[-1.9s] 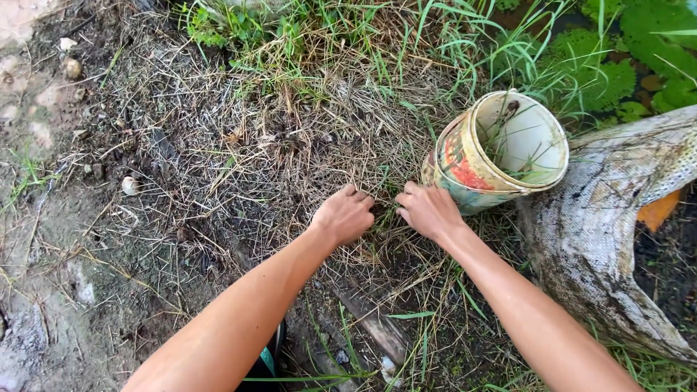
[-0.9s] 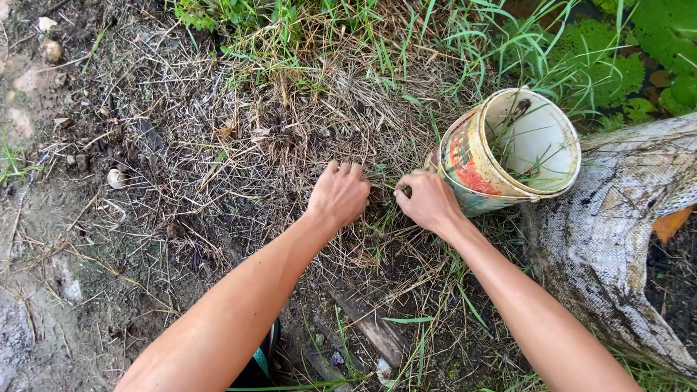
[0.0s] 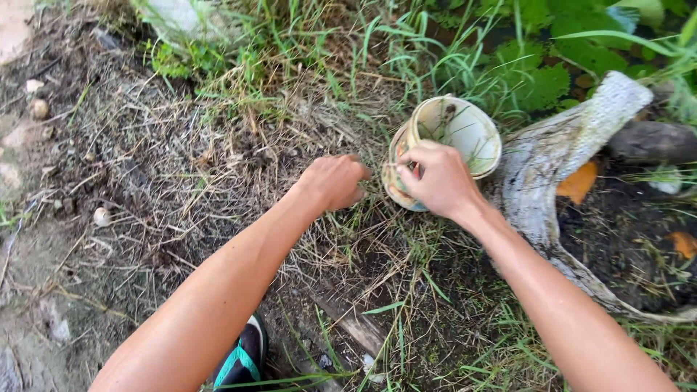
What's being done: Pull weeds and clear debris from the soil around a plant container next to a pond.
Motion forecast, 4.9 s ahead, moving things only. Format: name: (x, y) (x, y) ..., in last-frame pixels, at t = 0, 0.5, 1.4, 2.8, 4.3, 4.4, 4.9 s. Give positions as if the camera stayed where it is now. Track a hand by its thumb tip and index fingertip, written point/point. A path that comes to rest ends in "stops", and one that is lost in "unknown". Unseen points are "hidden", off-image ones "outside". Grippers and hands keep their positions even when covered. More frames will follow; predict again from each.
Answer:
small tuft of grass: (392, 174) (447, 158) hidden hidden hidden hidden hidden
long grass weed with roots: hidden hidden (435, 256) (425, 269) (537, 90) (558, 68) (473, 150)
left hand: (362, 198)/(366, 177) (404, 169)/(402, 163) (415, 238)/(411, 239) (406, 243)/(405, 239) (451, 151)/(455, 125) (450, 154)/(454, 131) (440, 174)/(447, 149)
right hand: (402, 169)/(401, 167) (477, 161)/(472, 151) (463, 247)/(458, 245) (427, 253)/(427, 255) (534, 93)/(526, 95) (553, 76)/(543, 82) (487, 153)/(485, 158)

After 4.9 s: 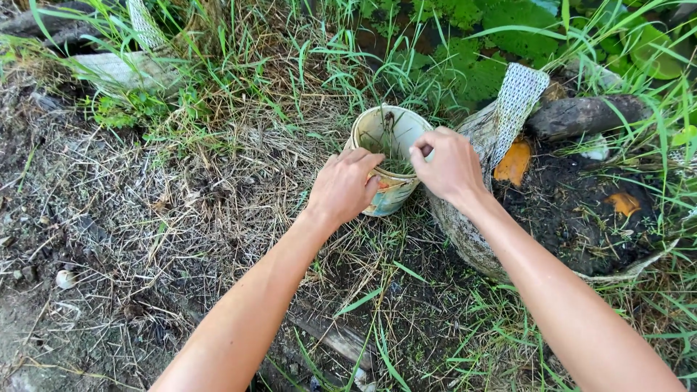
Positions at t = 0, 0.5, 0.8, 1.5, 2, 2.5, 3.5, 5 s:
thin green grass stalk: hidden hidden hidden (401, 284) (373, 210) (400, 160) hidden hidden
left hand: (376, 180)/(379, 157) (375, 229)/(362, 224) (365, 232)/(363, 223) (360, 239)/(357, 248) (354, 211)/(354, 209) (391, 165)/(390, 157) (400, 228)/(384, 226) (357, 253)/(364, 247)
right hand: (418, 153)/(418, 158) (401, 209)/(406, 209) (394, 243)/(396, 241) (389, 255)/(393, 263) (370, 232)/(373, 233) (414, 163)/(413, 155) (414, 232)/(412, 227) (397, 239)/(395, 236)

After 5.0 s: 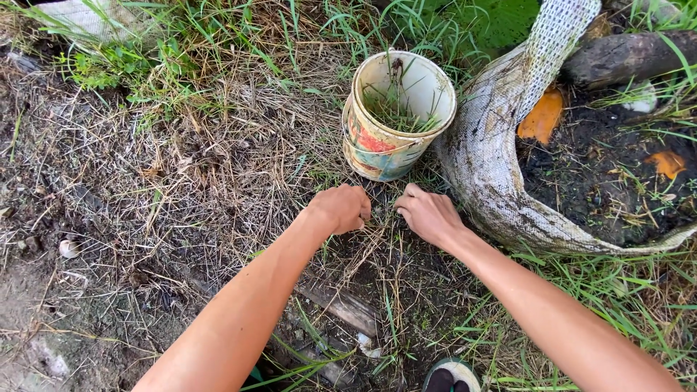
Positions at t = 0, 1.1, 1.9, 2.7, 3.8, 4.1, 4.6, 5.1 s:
grass sprig with green blades: hidden hidden hidden (388, 200) (382, 201) (374, 186) (403, 146) (383, 127)
left hand: (357, 226)/(365, 220) (369, 195)/(365, 196) (384, 201)/(381, 200) (374, 209)/(374, 210) (367, 214)/(368, 212) (370, 193)/(372, 185) (376, 151)/(374, 142) (363, 147)/(365, 141)
right hand: (400, 211)/(398, 207) (393, 198)/(395, 196) (396, 198)/(396, 198) (401, 211)/(394, 211) (394, 203)/(392, 194) (381, 196)/(378, 183) (443, 108)/(442, 104) (444, 110)/(454, 80)

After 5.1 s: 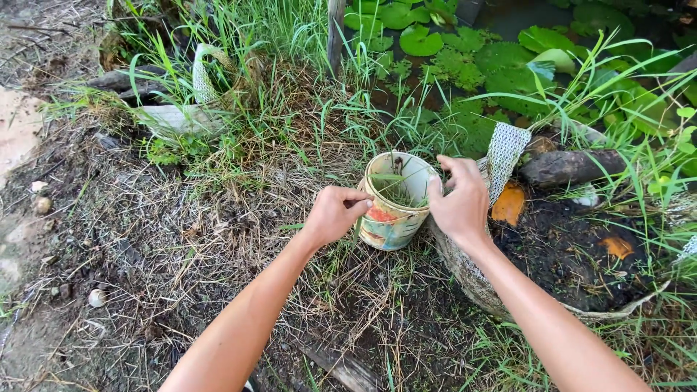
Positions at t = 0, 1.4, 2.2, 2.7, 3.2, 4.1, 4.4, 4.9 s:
grass sprig with green blades: (386, 189) (393, 189) (395, 188) (398, 187) (385, 186) (392, 177) (398, 166) (397, 174)
left hand: (369, 204)/(371, 200) (387, 209)/(387, 203) (386, 213)/(379, 207) (388, 209)/(390, 207) (374, 187)/(372, 189) (385, 177)/(385, 175) (389, 163)/(389, 160) (388, 186)/(391, 182)
right hand: (432, 180)/(439, 159) (402, 194)/(400, 194) (409, 185)/(408, 182) (418, 176)/(417, 174) (403, 197)/(400, 192) (403, 193)/(401, 187) (418, 178)/(406, 169) (418, 192)/(407, 182)

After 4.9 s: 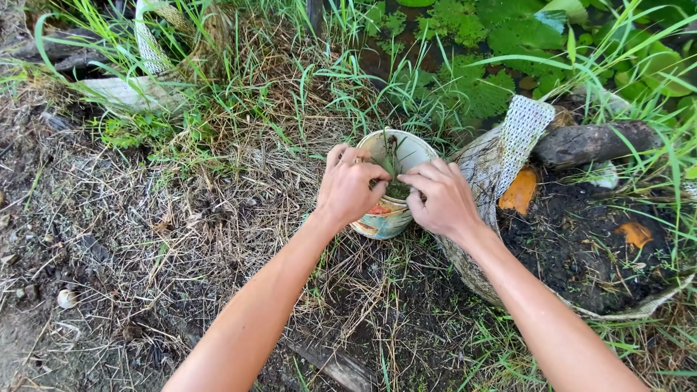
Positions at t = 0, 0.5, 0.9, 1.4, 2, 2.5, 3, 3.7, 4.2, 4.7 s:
small weed sprig: hidden hidden hidden hidden hidden (319, 260) (335, 262) (324, 228) (367, 187) (394, 179)
left hand: (382, 185)/(385, 180) (377, 220)/(367, 201) (368, 208)/(380, 174) (335, 221)/(331, 203) (324, 286)/(306, 274) (300, 268)/(300, 273) (332, 313)/(332, 312) (316, 237)/(315, 234) (359, 190)/(357, 176) (377, 175)/(380, 158)
right hand: (417, 191)/(405, 178) (396, 227)/(404, 202) (400, 216)/(409, 171) (385, 212)/(388, 205) (341, 257)/(342, 256) (326, 256)/(322, 245) (345, 249)/(344, 253) (333, 232)/(322, 207) (378, 190)/(383, 189) (426, 173)/(420, 171)

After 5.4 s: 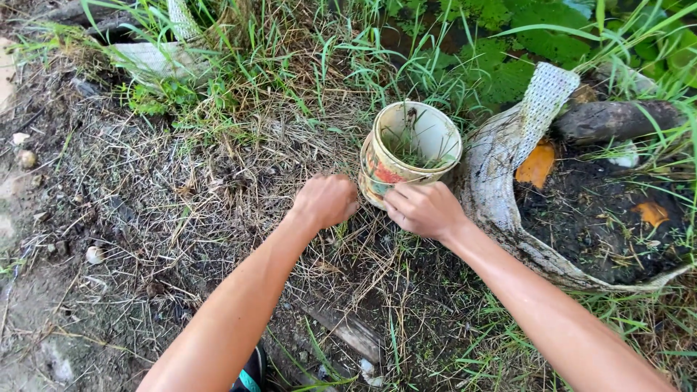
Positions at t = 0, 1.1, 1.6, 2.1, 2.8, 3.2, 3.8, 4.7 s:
pinch of weeds and dry grass: hidden (333, 211) (328, 210) (332, 209) (346, 177) (426, 125) (418, 138) hidden
left hand: (349, 202)/(345, 203) (313, 215)/(313, 214) (311, 212)/(315, 213) (308, 214)/(311, 220) (336, 188)/(334, 180) (383, 164)/(381, 148) (375, 169)/(370, 152) (312, 224)/(309, 226)
right hand: (389, 202)/(392, 197) (342, 211)/(344, 208) (339, 213)/(340, 211) (346, 218)/(348, 220) (351, 174)/(353, 169) (429, 108)/(429, 105) (421, 133)/(427, 136) (333, 222)/(334, 215)

